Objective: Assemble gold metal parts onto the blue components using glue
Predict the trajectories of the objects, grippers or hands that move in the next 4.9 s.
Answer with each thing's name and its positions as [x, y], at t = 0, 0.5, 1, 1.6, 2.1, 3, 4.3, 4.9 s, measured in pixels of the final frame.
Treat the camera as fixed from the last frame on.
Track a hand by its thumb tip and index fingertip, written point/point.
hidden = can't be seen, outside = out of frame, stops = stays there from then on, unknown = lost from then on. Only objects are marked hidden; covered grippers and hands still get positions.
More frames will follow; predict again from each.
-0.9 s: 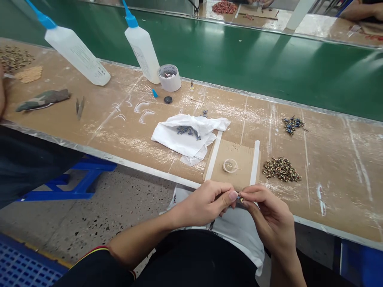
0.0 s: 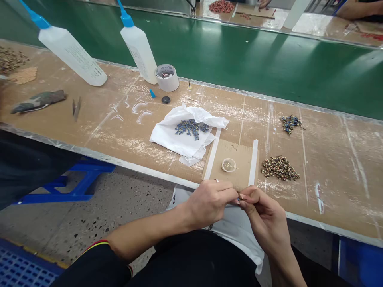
blue component with gold cap: [239, 196] [245, 183] [301, 129] hidden hidden hidden hidden hidden
small blue component: hidden hidden hidden hidden [188, 145] [193, 156] [217, 180] [221, 181]
left hand: [234, 195]/[232, 206] [229, 186]/[232, 183] [196, 170]/[201, 173] [194, 140]/[196, 138] [188, 145]/[192, 145] [189, 161]/[198, 157] [217, 182]/[220, 181] [221, 183]/[223, 183]
right hand: [241, 201]/[247, 211] [254, 185]/[255, 187] [304, 131]/[307, 132] [295, 184]/[295, 181] [292, 183]/[290, 180] [269, 182]/[270, 175] [233, 161]/[229, 162] [249, 166]/[245, 166]

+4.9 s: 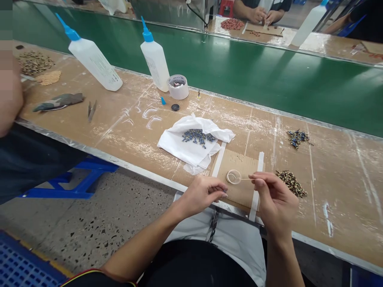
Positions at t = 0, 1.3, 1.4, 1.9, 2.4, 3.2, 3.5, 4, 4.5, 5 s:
small blue component: [226, 192] [232, 192] [233, 192] [229, 191] [229, 190] [232, 192] [240, 196] [239, 200] [235, 202] [238, 203]
small gold metal cap: hidden hidden hidden hidden hidden [274, 194] [251, 197] [244, 199] [239, 202] [242, 203]
thin glue applicator stick: [244, 179] [239, 191] [240, 193] [243, 178] [237, 177] stops
left hand: [227, 195]/[228, 194] [232, 193]/[235, 193] [232, 193]/[235, 194] [230, 193]/[233, 194] [227, 190]/[230, 191] [231, 194]/[235, 193] [239, 197]/[241, 198] [236, 197]/[238, 203] [226, 201]/[229, 207] [235, 202]/[236, 207]
right hand: [256, 180]/[252, 180] [248, 194]/[247, 191] [247, 194]/[246, 192] [255, 183]/[253, 180] [282, 190]/[278, 185] [273, 199]/[274, 194] [253, 202]/[254, 196] [244, 204]/[245, 206] [241, 205]/[246, 216] [243, 207]/[245, 212]

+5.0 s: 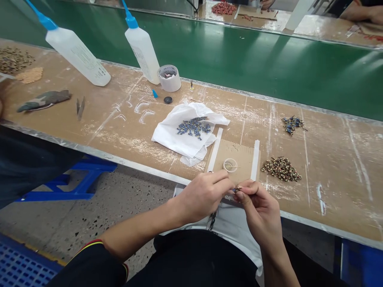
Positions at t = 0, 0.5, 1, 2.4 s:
small gold metal cap: [238, 189] [246, 190] [242, 192] [243, 193]
left hand: [230, 188]/[231, 194] [236, 189]/[238, 194] [228, 188]/[227, 197] [241, 197]/[235, 203]
right hand: [239, 193]/[241, 198] [246, 194]/[249, 199] [243, 195]/[250, 207] [244, 198]/[244, 196]

